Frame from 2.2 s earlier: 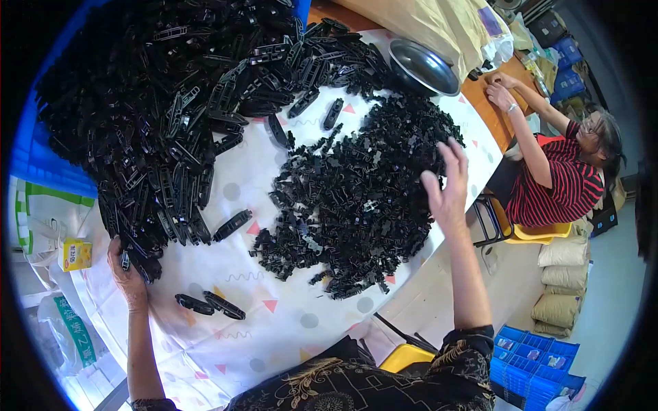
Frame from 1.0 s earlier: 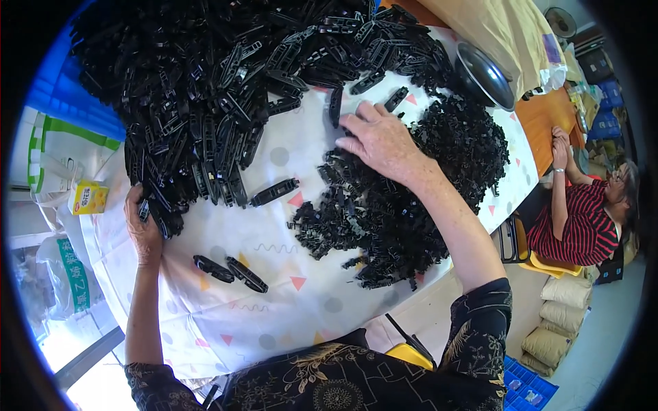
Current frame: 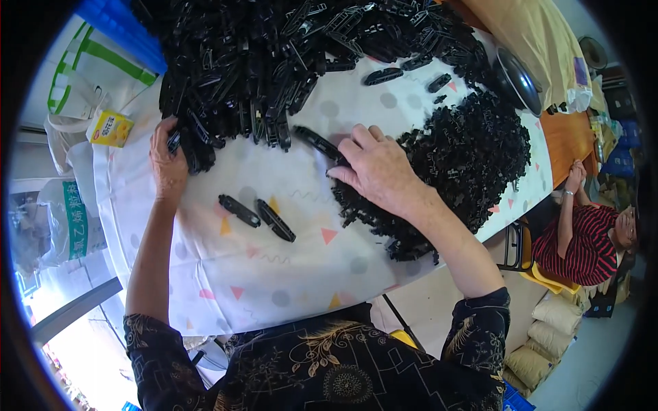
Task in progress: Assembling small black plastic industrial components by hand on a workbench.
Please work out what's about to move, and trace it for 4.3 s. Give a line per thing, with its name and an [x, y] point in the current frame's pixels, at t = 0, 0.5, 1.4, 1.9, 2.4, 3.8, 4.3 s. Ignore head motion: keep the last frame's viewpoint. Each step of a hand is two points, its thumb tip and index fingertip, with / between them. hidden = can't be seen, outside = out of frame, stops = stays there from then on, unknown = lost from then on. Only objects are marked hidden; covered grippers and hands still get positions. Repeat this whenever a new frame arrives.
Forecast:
pile of small black plastic clips: [452, 170] [448, 185] [441, 181] [436, 179] [433, 183] stops
oblong black plastic housing: [239, 211] [239, 211] [239, 211] [239, 211] [245, 214] [277, 252] [284, 252]
small black plastic clip: hidden hidden hidden hidden hidden [366, 228] [348, 249]
left hand: [172, 145]/[173, 119] [186, 135]/[184, 110] [187, 134]/[179, 109] [181, 168]/[170, 143] [230, 211]/[241, 199] [269, 243]/[284, 229] [285, 255]/[295, 227]
right hand: [338, 172]/[349, 153] [338, 230]/[336, 212] [402, 253]/[416, 242] [404, 234]/[418, 226] [365, 245]/[370, 237] [373, 232]/[376, 232] [357, 254]/[355, 242]

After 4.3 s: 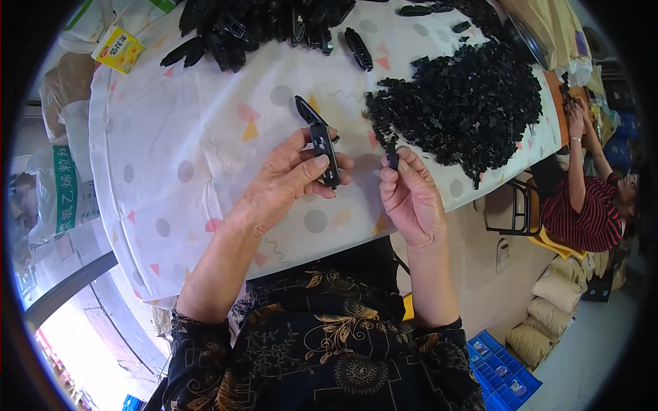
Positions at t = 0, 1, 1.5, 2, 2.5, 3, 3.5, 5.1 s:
oblong black plastic housing: [325, 154] [350, 176] [354, 189] [351, 210] [330, 172] [307, 134] [327, 224] [292, 210]
oblong black plastic housing: [311, 113] [311, 113] [311, 113] [311, 113] [317, 120] [325, 122] [353, 198] [313, 196]
small black plastic clip: [393, 159] [356, 184] hidden hidden hidden hidden hidden hidden
small black plastic clip: hidden hidden hidden hidden [390, 146] [401, 157] [373, 208] hidden
left hand: [327, 156]/[333, 134] [347, 198]/[340, 152] [351, 207]/[348, 163] [350, 230]/[351, 179] [312, 146]/[327, 130] [318, 139]/[314, 124] [349, 186]/[347, 190] [312, 211]/[321, 171]
right hand: [403, 164]/[401, 150] [360, 193]/[360, 190] [363, 201]/[368, 184] [347, 225]/[351, 197] [392, 163]/[407, 161] [399, 166]/[402, 164] [383, 215]/[387, 207] [339, 203]/[346, 177]

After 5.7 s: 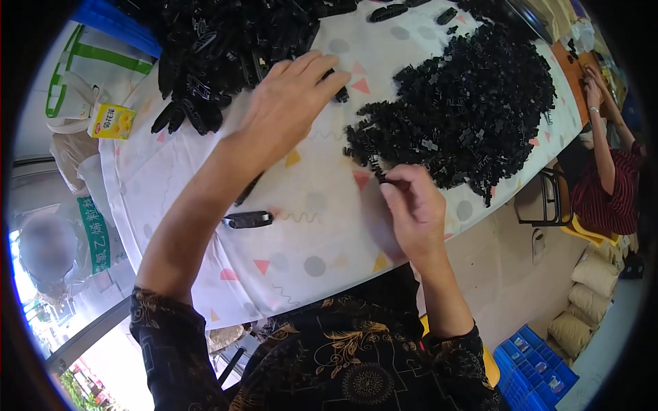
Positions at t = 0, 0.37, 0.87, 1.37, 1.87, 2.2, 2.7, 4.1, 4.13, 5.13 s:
oblong black plastic housing: [336, 86] [338, 108] [341, 225] [353, 244] [350, 235] [345, 232] [285, 220] stops
oblong black plastic housing: hidden hidden hidden hidden hidden hidden hidden [352, 307] [353, 306] [385, 280]
small black plastic clip: [378, 173] [405, 187] [354, 246] hidden hidden hidden hidden hidden hidden hidden
left hand: [314, 96]/[339, 75] [328, 118]/[341, 96] [334, 216]/[349, 198] [350, 245]/[364, 220] [353, 262]/[345, 205] [345, 256]/[345, 209] [292, 130]/[312, 112] [346, 265]/[349, 250] [345, 265]/[348, 249] [366, 248]/[383, 241]
right hand: [382, 186]/[390, 183] [414, 189]/[411, 180] [369, 242]/[369, 239] [373, 254]/[367, 249] [352, 257]/[350, 216] [344, 249]/[344, 224] [369, 164]/[365, 145] [387, 262]/[394, 275] [386, 263]/[394, 276] [398, 257]/[401, 260]

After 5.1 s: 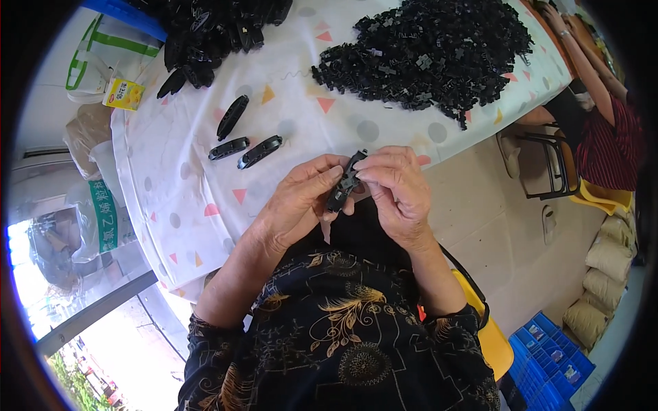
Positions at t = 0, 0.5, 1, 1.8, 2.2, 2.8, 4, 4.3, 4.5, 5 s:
oblong black plastic housing: [345, 183] [341, 203] [332, 168] [326, 157] [286, 160] [235, 166] stops
oblong black plastic housing: hidden hidden hidden hidden hidden hidden [291, 125] [293, 122] [300, 125] [307, 129]
small black plastic clip: hidden hidden hidden hidden hidden [326, 46] [297, 127] hidden hidden hidden
left hand: [333, 165]/[353, 164] [337, 191]/[358, 181] [327, 196]/[329, 150] [325, 178]/[332, 127] [272, 192]/[282, 171] [248, 47]/[267, 35] [286, 128]/[299, 105] [304, 144]/[300, 101] [311, 153]/[295, 101] [306, 140]/[302, 93]
right hand: [368, 175]/[367, 171] [360, 192]/[354, 189] [334, 190]/[343, 144] [330, 170]/[330, 143] [334, 104]/[331, 79] [323, 57]/[328, 44] [303, 129]/[305, 127] [302, 131]/[304, 115] [300, 136]/[300, 106] [305, 136]/[309, 112]

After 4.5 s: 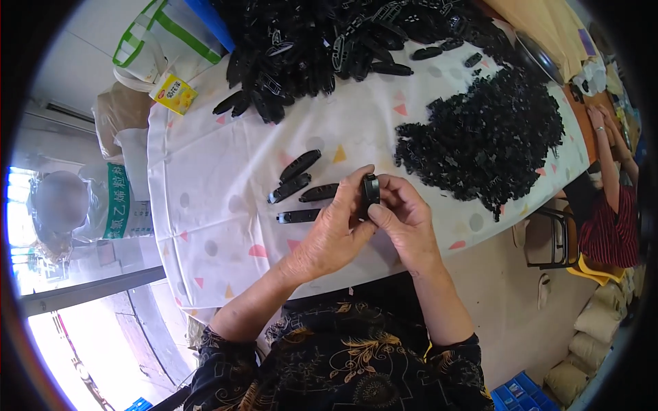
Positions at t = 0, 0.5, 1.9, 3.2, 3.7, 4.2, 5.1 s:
oblong black plastic housing: [369, 195] [375, 201] [239, 219] stops
oblong black plastic housing: hidden hidden [262, 114] [355, 204] [349, 209] [264, 192] [264, 192]
left hand: [372, 222]/[368, 170] [373, 211]/[382, 169] [260, 123]/[245, 107] [363, 231]/[350, 188] [350, 235]/[345, 187] [262, 133]/[269, 119] [366, 203]/[365, 186]
right hand: [370, 208]/[373, 178] [377, 210]/[382, 187] [390, 201]/[387, 195] [360, 221]/[363, 196] [346, 226]/[348, 206] [407, 155]/[399, 144] [393, 196]/[395, 181]

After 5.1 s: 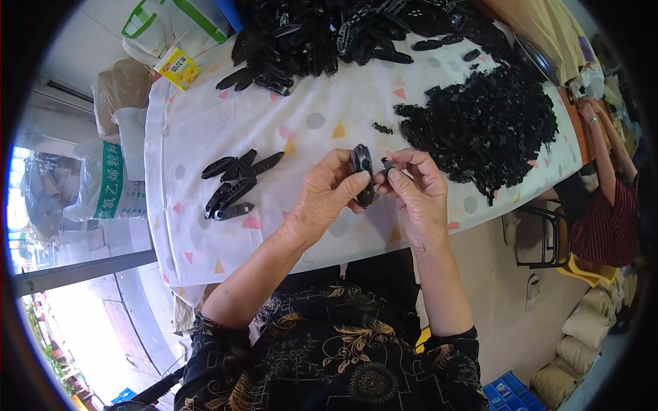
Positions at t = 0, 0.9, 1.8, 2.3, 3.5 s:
oblong black plastic housing: [363, 175] [377, 203] [375, 182] [367, 159] [338, 153]
small black plastic clip: [388, 167] [390, 214] [387, 181] [379, 164] hidden
left hand: [365, 177]/[364, 163] [370, 196]/[383, 182] [366, 197]/[374, 160] [357, 175]/[363, 136] [345, 175]/[332, 140]
right hand: [392, 171]/[394, 157] [397, 221]/[388, 198] [381, 195]/[391, 184] [385, 166]/[384, 166] [344, 162]/[348, 163]

